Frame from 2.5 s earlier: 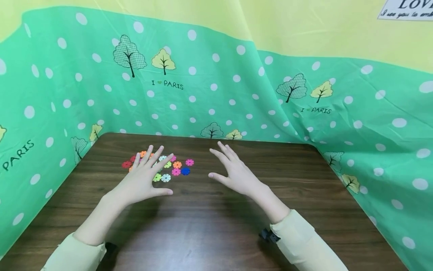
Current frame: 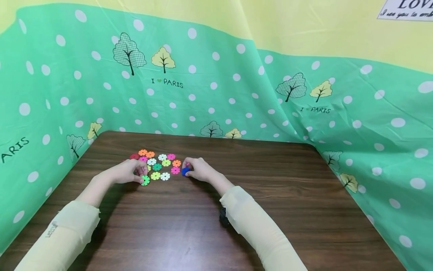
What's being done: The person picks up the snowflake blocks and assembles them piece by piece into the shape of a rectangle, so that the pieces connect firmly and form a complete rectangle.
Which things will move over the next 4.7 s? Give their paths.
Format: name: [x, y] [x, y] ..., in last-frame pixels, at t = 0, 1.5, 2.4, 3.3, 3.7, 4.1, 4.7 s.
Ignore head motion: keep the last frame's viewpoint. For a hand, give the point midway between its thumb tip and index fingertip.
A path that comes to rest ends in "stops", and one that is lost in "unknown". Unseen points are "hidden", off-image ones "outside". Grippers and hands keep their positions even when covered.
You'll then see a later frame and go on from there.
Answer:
blue snowflake block: [185, 172] [227, 169] [221, 168] [217, 172] stops
light green snowflake block: [145, 180] [183, 168] [206, 169] stops
left hand: [149, 180] [190, 167] [212, 166] stops
right hand: [190, 172] [233, 169] [228, 170] [225, 174] stops

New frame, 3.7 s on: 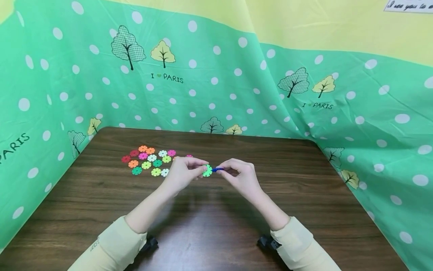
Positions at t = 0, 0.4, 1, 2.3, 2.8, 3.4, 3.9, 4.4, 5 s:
blue snowflake block: [217, 169] [217, 169] [217, 169] [219, 171] [220, 173] [222, 176] [233, 174] [237, 170] [236, 170]
light green snowflake block: [207, 170] [207, 169] [206, 169] [210, 173] [211, 175] [213, 177] [223, 172] [227, 170] [226, 170]
left hand: [214, 167] [214, 166] [213, 166] [216, 169] [216, 172] [213, 173] [191, 164] [177, 167] [174, 173]
right hand: [224, 172] [224, 171] [225, 171] [225, 174] [225, 176] [221, 181] [230, 177] [232, 172] [230, 172]

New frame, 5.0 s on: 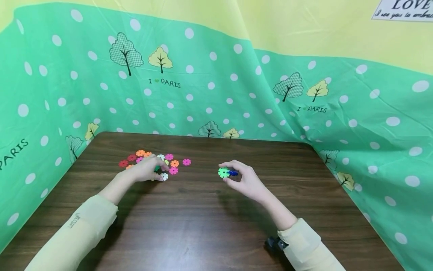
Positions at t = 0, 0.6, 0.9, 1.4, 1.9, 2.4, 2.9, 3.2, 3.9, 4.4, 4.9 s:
blue snowflake block: [233, 172] [232, 175] [231, 176] [227, 177] [225, 176] [223, 175] [221, 177] [222, 177] [222, 178] [223, 178] [228, 175]
light green snowflake block: [223, 172] [223, 175] [221, 174] [218, 174] [216, 173] [213, 172] [211, 176] [212, 177] [212, 178] [213, 179] [219, 177]
white snowflake block: [164, 176] [162, 176] [164, 175] [176, 169] [190, 166] [199, 171] [202, 174] [202, 175] [203, 177] [205, 177] [210, 176]
left hand: [171, 177] [168, 177] [170, 174] [181, 169] [195, 166] [205, 172] [207, 175] [208, 176] stops
right hand: [227, 174] [227, 176] [225, 176] [222, 176] [220, 174] [217, 174] [216, 177] [217, 178] [217, 180] [216, 181] [221, 179]

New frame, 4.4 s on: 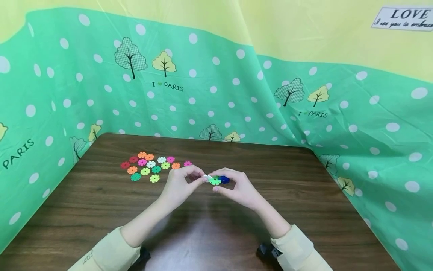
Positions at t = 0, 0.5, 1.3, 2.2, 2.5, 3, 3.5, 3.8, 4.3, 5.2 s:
blue snowflake block: [225, 180] [230, 177] [234, 174] stops
light green snowflake block: [215, 181] [221, 179] [228, 177] [226, 176] stops
white snowflake block: [208, 178] [212, 178] [220, 176] [217, 176] [216, 177] [216, 176] [216, 177] [216, 177] [215, 177] [213, 174]
pink snowflake block: [175, 172] [175, 172] [175, 172] [175, 172] [174, 174] [172, 173] [171, 167] [174, 166] [183, 165] [201, 176]
left hand: [212, 180] [213, 178] [186, 162] [182, 173] [181, 175] [179, 173] [178, 168] [183, 168] [192, 164] [208, 172]
right hand: [218, 183] [223, 181] [227, 179] [224, 178] [224, 179] [224, 179] [224, 177] [224, 178] [224, 179] [221, 176]

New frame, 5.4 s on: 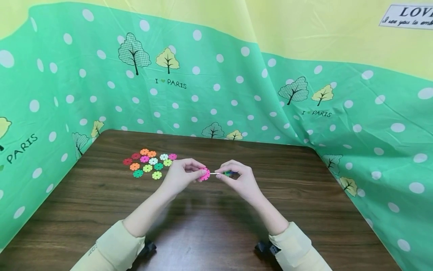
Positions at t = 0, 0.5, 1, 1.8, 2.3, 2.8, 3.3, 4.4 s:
blue snowflake block: [235, 172] [234, 173] [234, 174] [234, 178] [239, 176] [245, 171] stops
light green snowflake block: [228, 174] [227, 174] [228, 174] [228, 177] [232, 175] [239, 171] stops
white snowflake block: [215, 173] [215, 174] [216, 174] [216, 175] [222, 175] [230, 172] stops
pink snowflake block: [204, 174] [205, 175] [206, 174] [207, 176] [211, 175] [220, 172] stops
left hand: [212, 171] [213, 171] [214, 171] [215, 171] [209, 165] [183, 161] [167, 170] [163, 179]
right hand: [223, 175] [222, 177] [223, 176] [222, 177] [226, 176] [235, 174] [237, 175] [233, 176]

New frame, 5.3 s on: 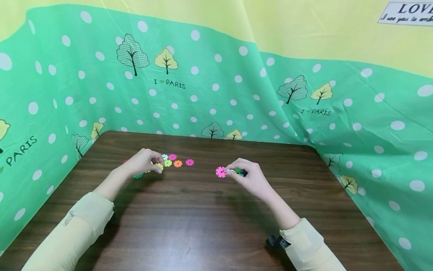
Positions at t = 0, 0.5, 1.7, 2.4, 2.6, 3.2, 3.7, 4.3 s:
blue snowflake block: [244, 173] [244, 172] [242, 173] [236, 175] [236, 176] [235, 176] [237, 177] hidden
light green snowflake block: [238, 171] [237, 171] [235, 171] [229, 175] [229, 175] [229, 175] [231, 177] [237, 177]
white snowflake block: [229, 171] [229, 171] [226, 171] [220, 173] [220, 173] [220, 174] [223, 174] [228, 175]
pink snowflake block: [221, 172] [220, 171] [217, 171] [212, 174] [212, 174] [212, 174] [215, 174] [221, 172]
yellow-green snowflake block: [159, 167] [171, 164] [201, 170] [203, 171] [203, 171] [204, 172] [206, 172] [214, 167]
left hand: [168, 171] [180, 168] [208, 169] [210, 171] [210, 172] [211, 173] [209, 171] [182, 163]
right hand: [232, 173] [232, 172] [228, 172] [222, 176] [221, 177] [221, 178] [223, 177] [230, 176]

